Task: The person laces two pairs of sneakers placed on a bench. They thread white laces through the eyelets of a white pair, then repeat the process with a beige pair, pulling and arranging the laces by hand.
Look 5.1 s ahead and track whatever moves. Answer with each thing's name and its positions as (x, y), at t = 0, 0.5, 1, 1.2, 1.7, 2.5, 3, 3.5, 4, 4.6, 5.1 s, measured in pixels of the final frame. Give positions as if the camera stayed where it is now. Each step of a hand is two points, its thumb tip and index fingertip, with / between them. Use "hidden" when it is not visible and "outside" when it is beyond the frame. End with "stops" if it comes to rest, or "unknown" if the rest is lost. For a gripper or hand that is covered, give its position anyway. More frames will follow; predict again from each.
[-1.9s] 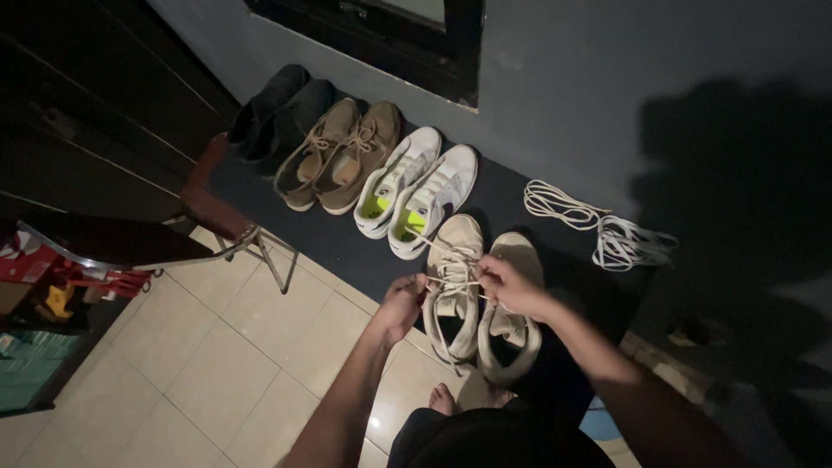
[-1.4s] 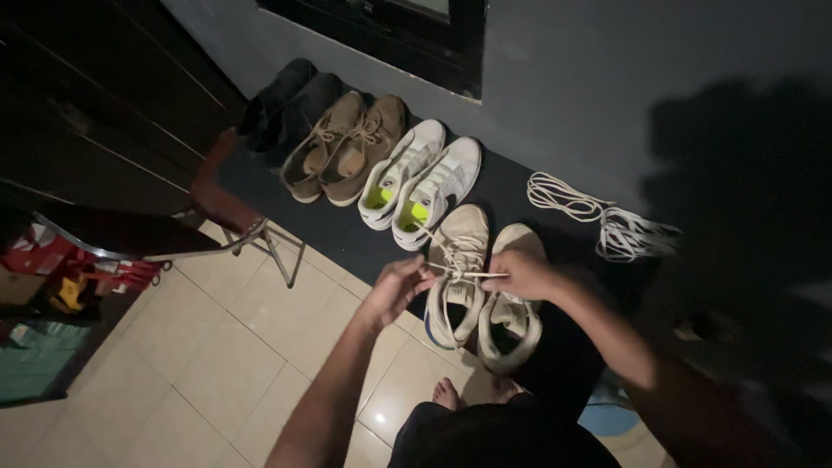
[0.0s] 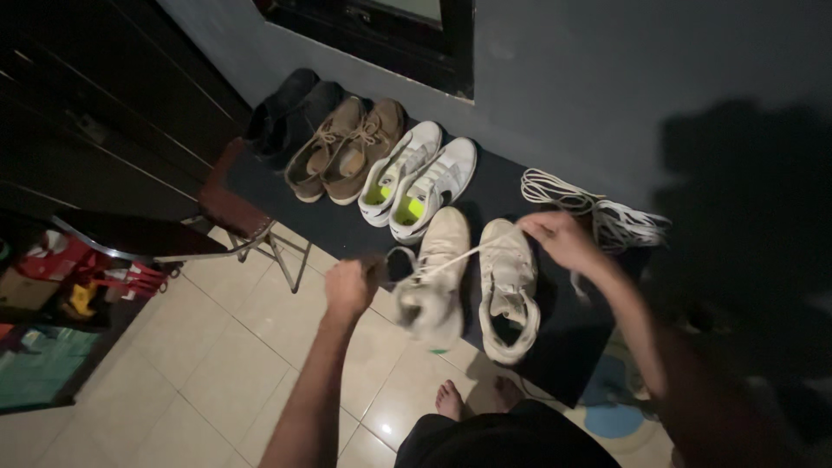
beige sneaker: (437, 276) (430, 285) (430, 285) (429, 285) (429, 289) (433, 290) (431, 290) (440, 287) (445, 288) (449, 290) (451, 295)
left hand: (381, 263)/(378, 262) (357, 268)/(371, 261) (398, 293)/(409, 285) (406, 288)/(411, 283) (404, 292)/(409, 286) (405, 296)/(410, 294) (364, 295)/(360, 281) (433, 293)/(427, 278) (436, 297)/(433, 286) (449, 301)/(445, 289) (445, 306)/(441, 295)
right hand: (527, 224)/(521, 228) (523, 243)/(528, 228) (419, 322)/(419, 294) (418, 318)/(421, 287) (426, 319)/(417, 295) (423, 294)/(428, 298) (441, 285)/(441, 284) (450, 296)/(455, 281) (451, 284)/(459, 290) (461, 278)/(454, 280) (454, 293)/(463, 289)

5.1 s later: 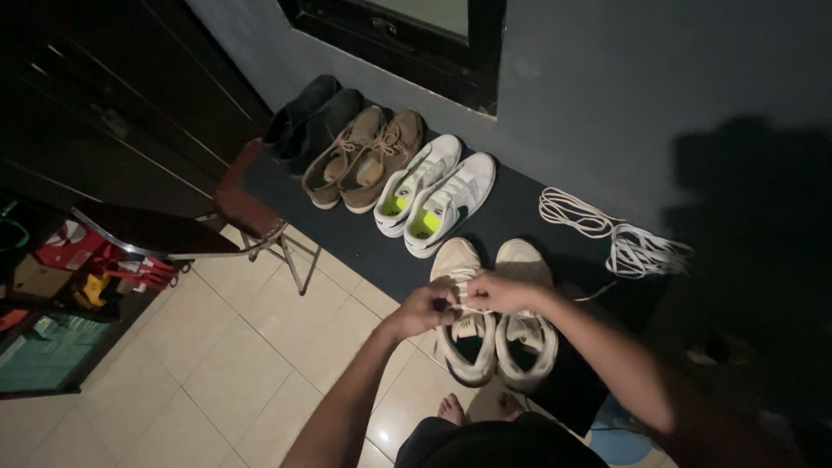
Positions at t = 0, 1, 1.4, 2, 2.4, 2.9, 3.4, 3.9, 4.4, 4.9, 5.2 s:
beige sneaker: (463, 308) (456, 292) (456, 292) (461, 293) stops
beige shoelace: (462, 292) (464, 280) (463, 283) (463, 275) stops
left hand: (456, 319)/(452, 307) (298, 278)/(305, 294) (383, 309)/(370, 297) (444, 287)/(448, 282) (452, 288)/(454, 288) (450, 287)/(444, 286) (460, 348)/(468, 347) (453, 284)/(451, 283) (451, 273)/(456, 276) (411, 273)/(408, 269) (399, 263)/(397, 288)
right hand: (465, 306)/(474, 302) (584, 223)/(592, 248) (489, 357)/(495, 350) (475, 283)/(474, 279) (484, 277)/(482, 281) (482, 278)/(486, 271) (495, 279)/(490, 273) (486, 278)/(485, 276) (479, 279)/(483, 285) (494, 261)/(502, 276) (505, 252)/(522, 269)

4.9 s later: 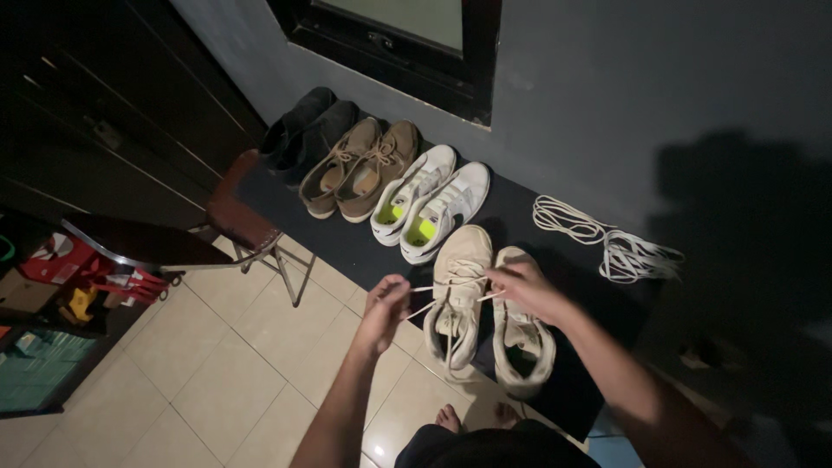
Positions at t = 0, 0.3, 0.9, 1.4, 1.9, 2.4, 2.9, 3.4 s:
beige shoelace: (460, 282) (462, 284) (467, 274) (466, 286) (473, 285) (479, 284) (473, 281) (468, 285)
left hand: (408, 286)/(405, 281) (395, 276)/(394, 301) (359, 265)/(367, 276) (360, 284)/(366, 282) (456, 307)/(449, 296) (454, 304)/(446, 302) (499, 311)/(479, 311) (468, 314)/(461, 317)
right hand: (489, 272)/(497, 287) (500, 263)/(517, 280) (545, 243)/(533, 244) (545, 249)/(530, 235) (532, 300)/(531, 296) (540, 293)/(542, 288) (520, 317)/(519, 317) (527, 308)/(532, 320)

